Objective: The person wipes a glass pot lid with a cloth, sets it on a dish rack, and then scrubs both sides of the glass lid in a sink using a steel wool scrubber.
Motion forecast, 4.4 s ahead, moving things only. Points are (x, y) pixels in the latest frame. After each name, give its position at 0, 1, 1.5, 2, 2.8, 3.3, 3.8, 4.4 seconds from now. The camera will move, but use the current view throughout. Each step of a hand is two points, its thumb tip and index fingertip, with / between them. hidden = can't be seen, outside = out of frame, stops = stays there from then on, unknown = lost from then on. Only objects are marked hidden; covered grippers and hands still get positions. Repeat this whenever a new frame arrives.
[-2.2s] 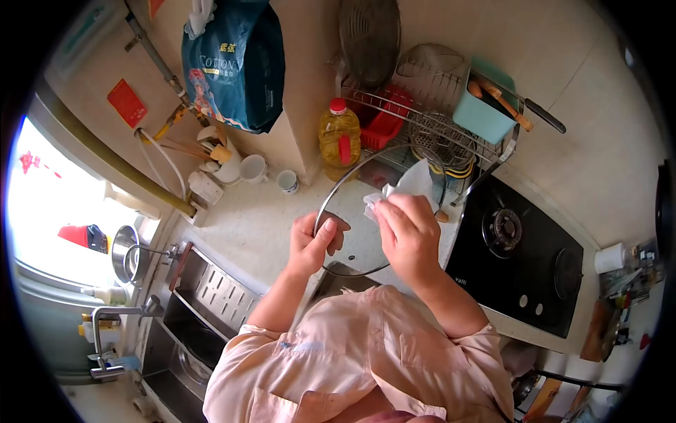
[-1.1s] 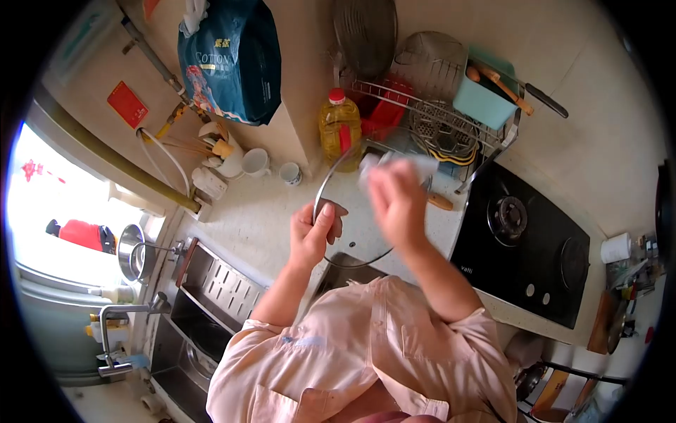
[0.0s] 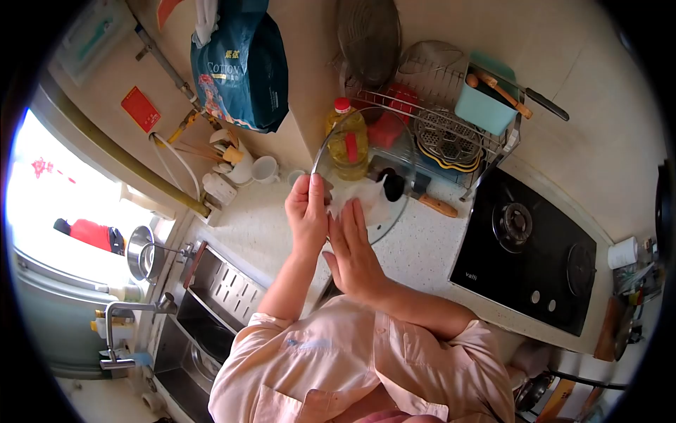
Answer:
glass pot lid with thin rim and black knob: (364, 177) (368, 192) (386, 202) (408, 205) (392, 196) (369, 168) (378, 191) (385, 196)
white wiping cloth: (361, 198) (382, 150) (424, 172) (441, 177) (381, 142) (361, 174) (432, 140) (383, 128)
left hand: (317, 175)/(326, 191) (341, 198)/(341, 200) (329, 186)/(332, 203) (358, 185)/(362, 197) (343, 186)/(357, 195) (325, 181)/(337, 183) (298, 182)/(314, 189) (321, 176)/(339, 189)
right hand: (327, 251)/(333, 213) (326, 190)/(332, 176) (427, 140)/(424, 158) (432, 146)/(440, 165) (375, 181)/(386, 138) (352, 210)/(364, 174) (448, 156)/(446, 140) (395, 143)/(399, 139)

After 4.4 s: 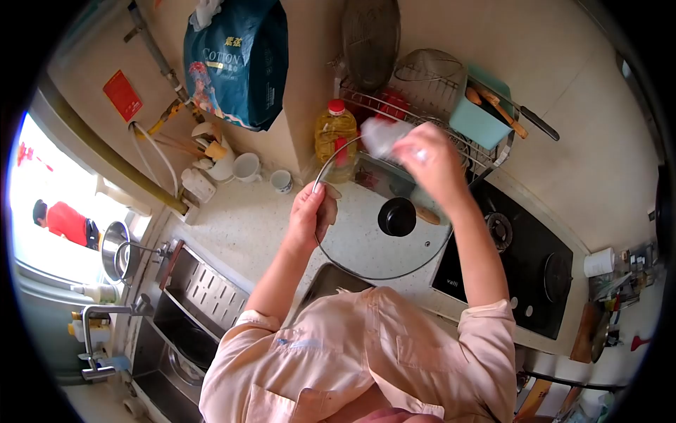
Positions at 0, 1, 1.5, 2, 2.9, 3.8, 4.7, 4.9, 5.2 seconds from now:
glass pot lid with thin rim and black knob: (382, 207) (384, 187) (397, 23) (390, 38) (391, 47) (390, 49) (371, 51) stops
white wiping cloth: (387, 139) (458, 157) (533, 149) (529, 148) (540, 161) (540, 169) (527, 159) (522, 159) (530, 145)
wire mesh skimmer with black handle: (433, 68) (433, 68) (433, 68) (438, 64) (466, 49) (465, 49) (437, 75) (434, 70) (424, 78)
left hand: (317, 183)/(334, 197) (306, 162)/(322, 178) outside (400, 11)/(391, 22) (397, 16)/(389, 23) (401, 14)/(387, 13) (392, 185)/(393, 164) (337, 241)/(332, 225) (277, 273)/(269, 261)
right hand: (398, 155)/(403, 151) (466, 161)/(463, 172) (539, 134)/(541, 109) (530, 127)/(538, 127) (550, 143)/(558, 141) (549, 151)/(557, 149) (532, 136)/(541, 127) (527, 137)/(532, 124) (537, 130)/(544, 123)

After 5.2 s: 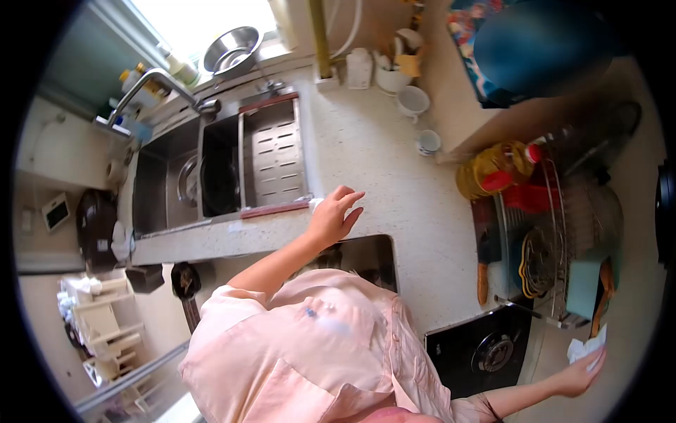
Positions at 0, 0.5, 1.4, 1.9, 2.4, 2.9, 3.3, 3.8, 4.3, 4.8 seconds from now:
white wiping cloth: (586, 347) (476, 308) (286, 248) (181, 192) (206, 169) (152, 181) (149, 171) (176, 166) (175, 169) (201, 170)
glass pot lid with wide steel rim and metal knob: (219, 176) (219, 176) (192, 179) (158, 198) (144, 192) (157, 189) (154, 185) (153, 186) (160, 193) (156, 193)
left hand: (359, 210)/(363, 195) (200, 176)/(191, 175) (177, 181)/(178, 181) (134, 203)/(138, 202) (135, 203)/(139, 203) (149, 199)/(153, 200) (144, 193)/(147, 192) (142, 195)/(146, 194) (140, 195)/(147, 191) (146, 203)/(152, 196)
right hand: (600, 346)/(605, 347) (500, 313)/(496, 311) (300, 241)/(294, 243) (179, 188)/(183, 186) (205, 174)/(208, 169) (153, 185)/(156, 185) (149, 176)/(150, 173) (177, 170)/(179, 168) (173, 168)/(176, 166) (199, 169)/(203, 165)

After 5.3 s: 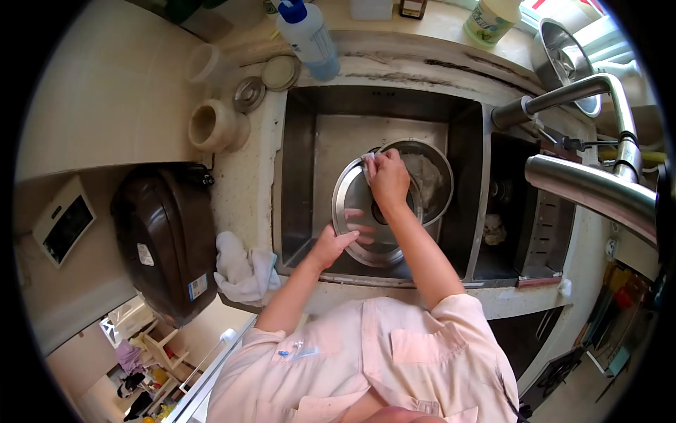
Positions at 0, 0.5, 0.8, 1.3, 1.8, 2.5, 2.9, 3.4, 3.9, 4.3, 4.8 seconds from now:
white wiping cloth: (370, 162) (416, 178) (424, 188) (435, 183) (431, 195) (565, 213) (582, 272) (544, 257) stops
glass pot lid with wide steel rim and metal knob: (376, 210) (336, 195) (340, 204) (337, 218) (333, 228) (342, 226) (357, 219) (351, 216) (348, 194) (372, 206) (368, 210)
steel wool scrubber: (405, 199) (405, 199) (405, 199) (405, 199) (405, 199) (405, 199) (405, 199) (405, 199) (404, 185) (358, 174) (363, 168)
left hand: (357, 234)/(360, 214) (323, 227)/(321, 205) (322, 236)/(317, 212) (315, 246)/(313, 221) (316, 260)/(309, 235) (331, 259)/(325, 235) (346, 249)/(341, 227) (339, 244)/(336, 223) (333, 213)/(335, 201) (354, 231)/(354, 214) (351, 236)/(351, 217)
right hand: (368, 159)/(373, 163) (420, 180)/(420, 181) (442, 177)/(429, 174) (448, 182)/(432, 192) (435, 202)/(428, 208) (571, 222)/(572, 220) (585, 276)/(587, 272) (560, 229)/(564, 226) (401, 189)/(405, 175) (353, 187)/(353, 171) (362, 185)/(354, 168)

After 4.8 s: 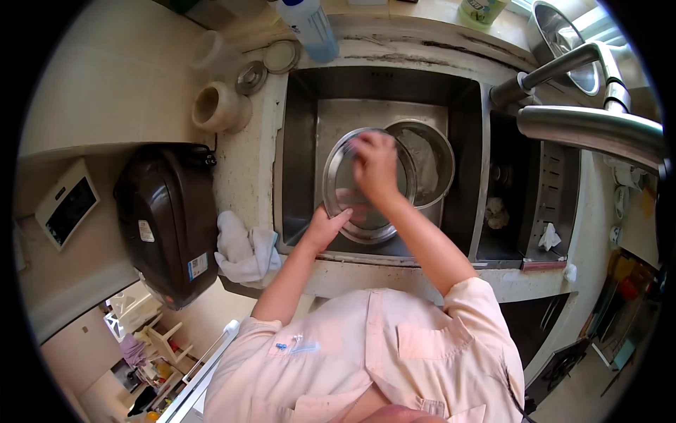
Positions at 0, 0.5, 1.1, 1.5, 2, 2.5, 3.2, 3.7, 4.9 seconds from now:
glass pot lid with wide steel rim and metal knob: (369, 186) (365, 187) (344, 181) (354, 183) (357, 186) (345, 198) (356, 199) (363, 197) (350, 192)
steel wool scrubber: (362, 144) (354, 145) (413, 150) (361, 143) (397, 139) (394, 146) (390, 158) (334, 180) (320, 179)
left hand: (351, 212)/(351, 193) (351, 214)/(350, 194) (329, 206)/(328, 188) (337, 204)/(331, 181) (335, 214)/(335, 192) (320, 212)/(324, 193) (338, 217)/(335, 197) (343, 219)/(335, 192) (332, 217)/(326, 192)
right hand: (361, 160)/(353, 143) (359, 160)/(351, 141) (409, 154)/(408, 146) (353, 165)/(345, 152) (387, 143)/(390, 135) (397, 160)/(409, 144) (391, 172)/(392, 152) (343, 191)/(339, 166) (332, 193)/(317, 172)

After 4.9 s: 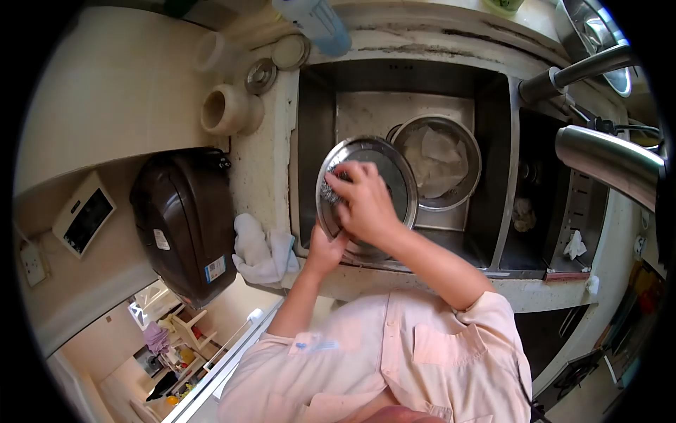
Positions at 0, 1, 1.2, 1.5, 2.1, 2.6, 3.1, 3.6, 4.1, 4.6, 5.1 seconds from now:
glass pot lid with wide steel rim and metal knob: (367, 198) (346, 189) (358, 191) (364, 197) (358, 188) (360, 198) (359, 191) (369, 203) stops
steel wool scrubber: (334, 186) (370, 163) (376, 159) (349, 157) (338, 171) (382, 144) (376, 161) (333, 200) (341, 173) (332, 200) (332, 192)
left hand: (348, 224)/(341, 199) (324, 210)/(316, 186) (337, 208)/(334, 190) (344, 218)/(338, 197) (334, 213)/(326, 191) (334, 217)/(324, 189) (340, 214)/(331, 184) (344, 224)/(342, 200) (347, 229)/(347, 205) (343, 219)/(338, 196) (344, 228)/(340, 202)
right hand: (346, 201)/(330, 179) (427, 165)/(424, 151) (379, 174)/(376, 156) (349, 171)/(346, 158) (342, 188)/(325, 177) (384, 157)/(375, 150) (381, 177)/(369, 164) (344, 221)/(327, 211) (348, 198)/(332, 182) (346, 223)/(328, 212) (333, 205)/(326, 197)

